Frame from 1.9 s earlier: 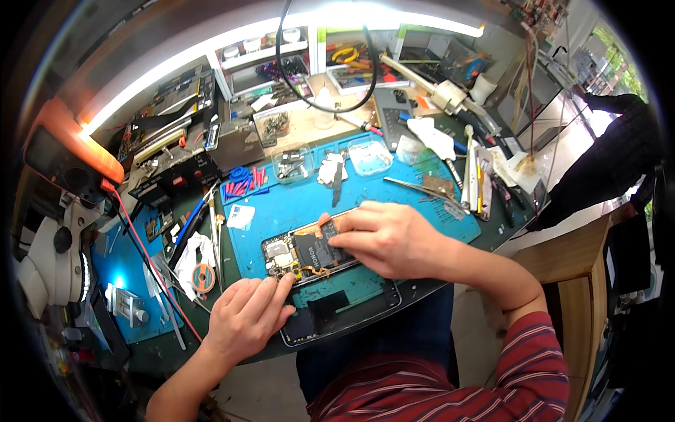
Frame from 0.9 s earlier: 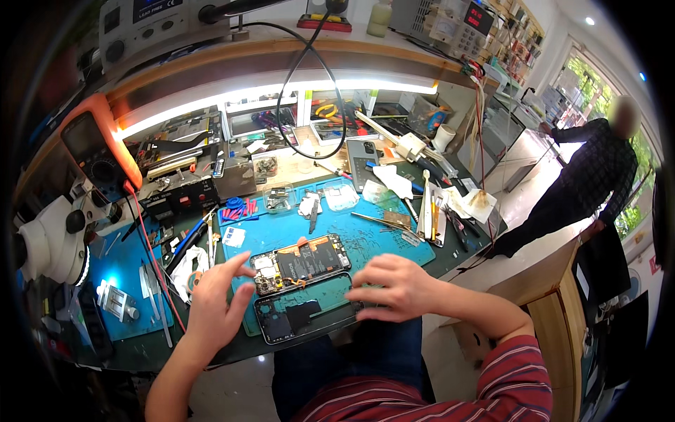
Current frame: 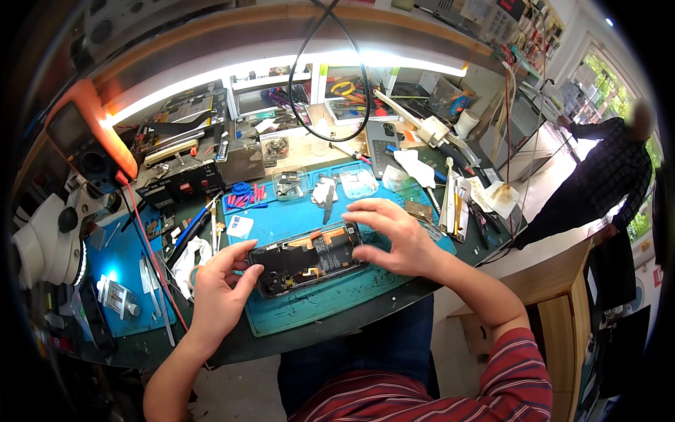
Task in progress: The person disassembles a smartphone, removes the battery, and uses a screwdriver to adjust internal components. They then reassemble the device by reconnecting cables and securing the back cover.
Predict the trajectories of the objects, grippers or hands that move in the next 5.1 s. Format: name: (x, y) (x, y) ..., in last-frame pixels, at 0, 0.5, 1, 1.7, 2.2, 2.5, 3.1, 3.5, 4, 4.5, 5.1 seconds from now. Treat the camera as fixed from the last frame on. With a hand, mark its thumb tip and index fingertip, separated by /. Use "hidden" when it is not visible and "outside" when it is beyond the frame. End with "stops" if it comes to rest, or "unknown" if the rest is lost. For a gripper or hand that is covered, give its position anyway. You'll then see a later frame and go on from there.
opened smartphone body: (309, 260) (309, 262) (311, 260) (310, 259) (310, 262) (313, 263) (310, 259) (310, 261) (286, 268) (283, 275) (298, 267)
black phone back frame: (306, 261) (307, 262) (309, 259) (309, 258) (309, 260) (313, 260) (310, 258) (310, 259) (279, 268) (277, 272) (295, 263)
left hand: (259, 271)/(254, 244) (256, 269)/(255, 245) (266, 296)/(257, 247) (270, 302)/(260, 251) (267, 304)/(260, 252) (267, 304)/(263, 251) (267, 303)/(253, 256) (265, 305)/(253, 258) (266, 302)/(250, 254) (266, 307)/(255, 254) (268, 303)/(271, 248)
right hand: (356, 252)/(346, 217) (359, 271)/(339, 225) (363, 272)/(345, 225) (361, 272)/(349, 222) (358, 274)/(347, 225) (357, 276)/(348, 228) (359, 273)/(348, 225) (355, 272)/(347, 227) (283, 297)/(275, 247) (281, 297)/(279, 251) (304, 280)/(292, 235)

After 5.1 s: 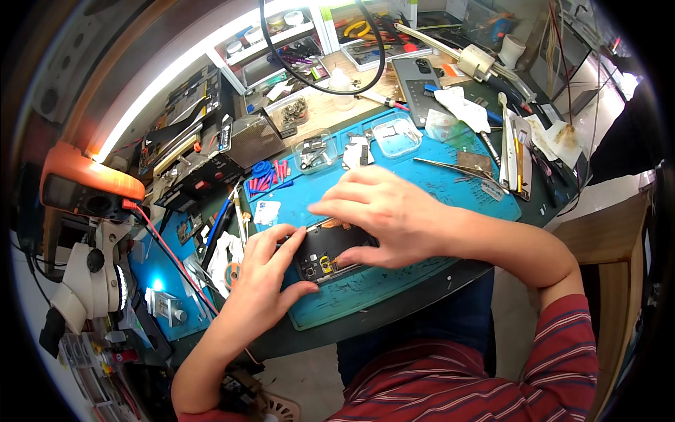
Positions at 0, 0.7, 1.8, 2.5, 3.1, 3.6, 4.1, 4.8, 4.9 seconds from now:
opened smartphone body: (337, 247) (354, 241) (368, 230) (378, 233) (378, 232) (379, 232) (380, 228) (338, 247) (337, 249)
black phone back frame: (331, 248) (350, 242) (368, 230) (380, 233) (380, 232) (381, 233) (383, 228) (328, 249) (327, 251)
left hand: (311, 289)/(304, 231) (334, 279)/(339, 211) (363, 264)/(350, 206) (379, 260)/(377, 195) (386, 256)/(380, 194) (388, 253)/(383, 197) (396, 241)/(380, 193) (308, 287)/(291, 239) (310, 289)/(294, 241)
right hand: (345, 263)/(325, 214) (376, 258)/(355, 204) (418, 237)/(397, 192) (415, 251)/(403, 204) (415, 244)/(401, 207) (421, 244)/(408, 217) (436, 246)/(412, 232) (342, 281)/(317, 222) (339, 282)/(313, 223)

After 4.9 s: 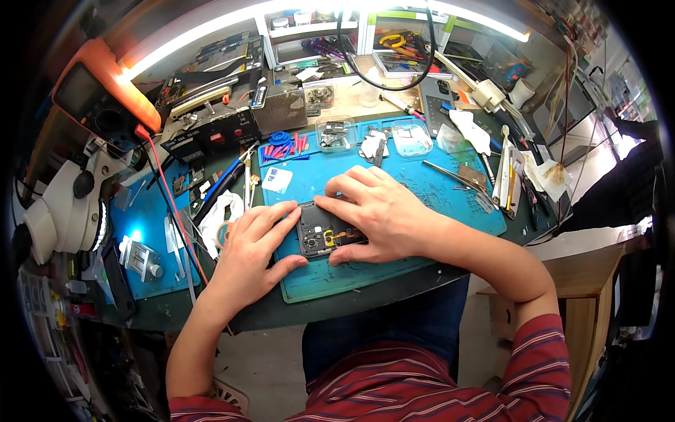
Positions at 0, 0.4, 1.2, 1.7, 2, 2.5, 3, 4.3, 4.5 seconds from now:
opened smartphone body: (337, 229) (338, 235) (346, 225) (358, 221) (359, 225) (363, 223) (361, 218) (368, 226) (354, 226)
black phone back frame: (327, 229) (329, 234) (338, 225) (355, 222) (357, 225) (361, 223) (361, 218) (368, 226) (352, 226)
left hand: (300, 265)/(296, 213) (300, 274)/(299, 227) (311, 257)/(307, 210) (323, 259)/(331, 205) (335, 251)/(342, 197) (349, 247)/(342, 196) (345, 246)/(346, 194) (357, 258)/(372, 192) (330, 265)/(328, 194)
right hand: (333, 262)/(320, 200) (335, 270)/(312, 213) (354, 247)/(338, 202) (391, 237)/(372, 182) (384, 241)/(366, 188) (390, 240)/(368, 191) (398, 236)/(389, 179) (401, 243)/(388, 188) (403, 245)/(384, 178)

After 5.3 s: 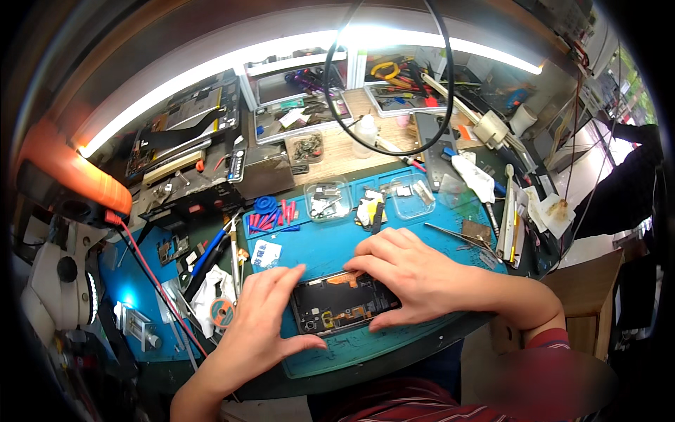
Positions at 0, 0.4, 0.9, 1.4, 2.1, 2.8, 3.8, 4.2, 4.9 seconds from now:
opened smartphone body: (346, 301) (331, 312) (327, 309) (334, 284) (350, 281) (355, 285) (364, 285) (363, 287) (352, 280)
black phone back frame: (343, 301) (323, 313) (318, 308) (329, 284) (347, 282) (352, 286) (364, 285) (362, 287) (352, 280)
copper-capped precision screwdriver: hidden hidden hidden hidden hidden hidden (439, 169) (446, 178) (404, 319)
crumpled white tissue: (475, 177) (475, 177) (475, 177) (475, 177) (485, 168) (470, 174) (508, 218) stops
left hand: (321, 343)/(303, 273) (305, 339)/(288, 287) (303, 337)/(286, 284) (294, 325)/(283, 280) (278, 211)/(279, 196) (333, 287)/(337, 259) (342, 321)/(361, 267) (330, 324)/(350, 274) (315, 319)/(336, 285)
right hand: (374, 324)/(351, 268) (337, 341)/(303, 282) (331, 337)/(298, 279) (355, 301)/(342, 252) (497, 162)/(501, 140) (476, 174)/(483, 142) (427, 168)/(445, 131) (435, 171)/(453, 133) (390, 308)/(382, 295)

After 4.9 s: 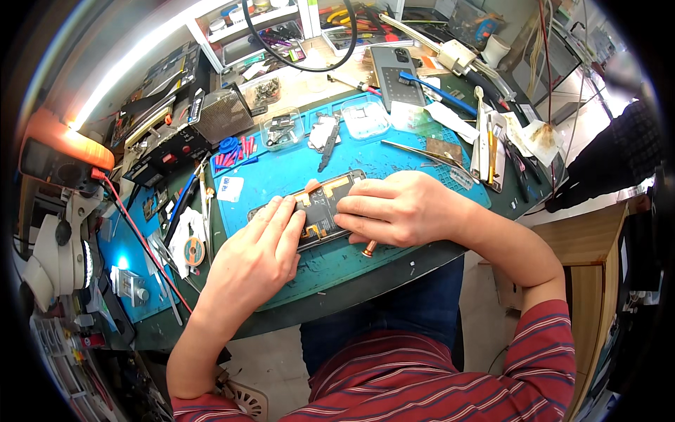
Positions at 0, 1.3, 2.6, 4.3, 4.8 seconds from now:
opened smartphone body: (320, 211) (300, 197) (295, 217) hidden (297, 215)
black phone back frame: (320, 211) (300, 195) (293, 204) hidden (296, 201)
copper-capped precision screwdriver: (371, 246) (351, 216) (344, 217) hidden (349, 216)
left hand: (283, 253)/(296, 211) (279, 215)/(277, 198) (276, 220)/(269, 206) unknown
right hand: (357, 235)/(344, 218) (331, 198)/(317, 179) (320, 209)/(320, 192) unknown

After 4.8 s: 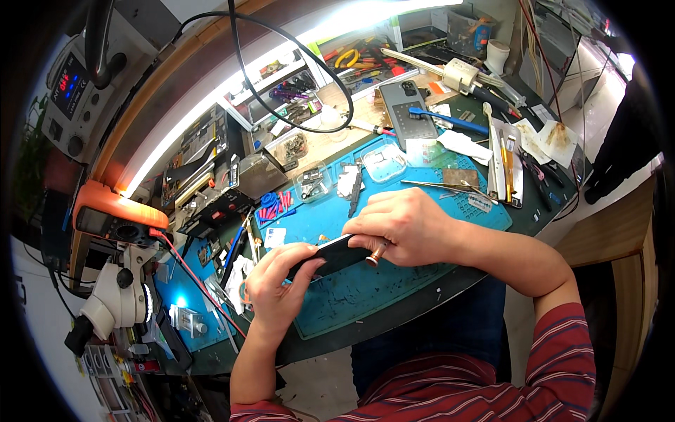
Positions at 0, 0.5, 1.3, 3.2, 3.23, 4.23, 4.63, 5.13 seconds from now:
opened smartphone body: (334, 255) (326, 257) (327, 249) (333, 254) (333, 254) (328, 238) (333, 250) (337, 242)
black phone back frame: (332, 244) (324, 245) (325, 243) (333, 252) (333, 251) (321, 213) (322, 237) (329, 227)
copper-capped precision screwdriver: (378, 253) (382, 251) (397, 253) (410, 251) (410, 251) (409, 208) (398, 251) (389, 230)
left hand: (318, 260)/(311, 249) (314, 260)/(298, 241) (303, 264)/(289, 253) (306, 275)/(296, 266) (306, 274)/(296, 264) (300, 266)/(275, 241) (312, 267)/(288, 245) (319, 267)/(296, 243)
right hand: (353, 244)/(351, 231) (354, 241)/(352, 232) (363, 240)/(358, 229) (371, 239)/(361, 230) (371, 238)/(361, 230) (366, 227)/(361, 217) (367, 256)/(351, 243) (361, 252)/(350, 242)

